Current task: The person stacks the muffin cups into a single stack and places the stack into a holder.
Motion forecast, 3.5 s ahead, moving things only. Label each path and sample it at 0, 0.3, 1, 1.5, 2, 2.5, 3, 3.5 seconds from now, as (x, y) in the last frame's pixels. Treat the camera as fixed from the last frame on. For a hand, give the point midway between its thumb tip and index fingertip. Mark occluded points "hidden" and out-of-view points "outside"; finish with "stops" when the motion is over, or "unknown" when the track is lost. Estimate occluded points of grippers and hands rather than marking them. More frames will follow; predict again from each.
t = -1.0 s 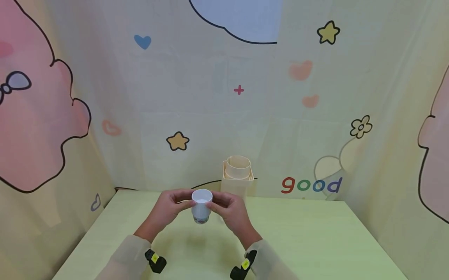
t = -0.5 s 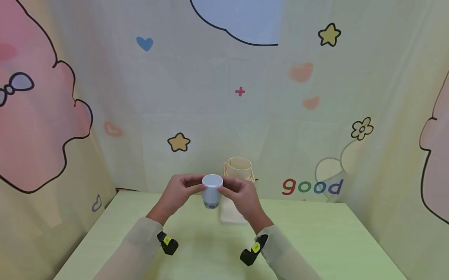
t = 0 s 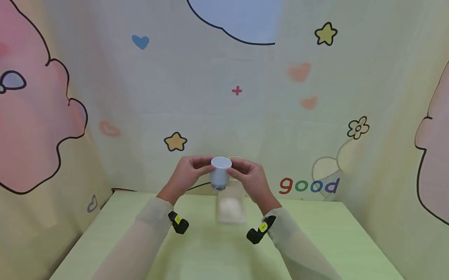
stack of white muffin cups: (220, 173) (226, 163) (238, 151) (238, 153) (238, 158) (237, 160) stops
left hand: (219, 162) (225, 153) (235, 142) (236, 144) (236, 151) (235, 155) stops
right hand: (228, 164) (234, 154) (245, 143) (245, 146) (245, 152) (243, 156) stops

